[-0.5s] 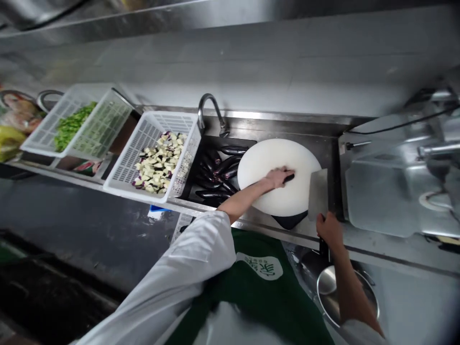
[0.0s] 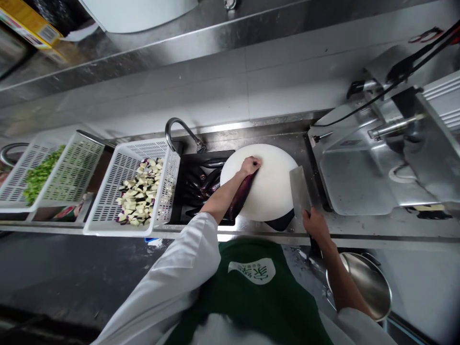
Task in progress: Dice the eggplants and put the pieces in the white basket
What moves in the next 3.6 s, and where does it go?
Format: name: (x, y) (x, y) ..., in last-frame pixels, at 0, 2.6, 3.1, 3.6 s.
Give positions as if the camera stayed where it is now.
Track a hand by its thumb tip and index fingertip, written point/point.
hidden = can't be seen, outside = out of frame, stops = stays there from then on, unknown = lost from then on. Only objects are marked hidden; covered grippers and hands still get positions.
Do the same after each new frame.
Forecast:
long purple eggplant: (243, 191) (263, 192) (261, 192) (256, 193)
left hand: (259, 166)/(261, 166) (181, 282)/(184, 279) (262, 198)/(251, 184) (247, 198)/(263, 194)

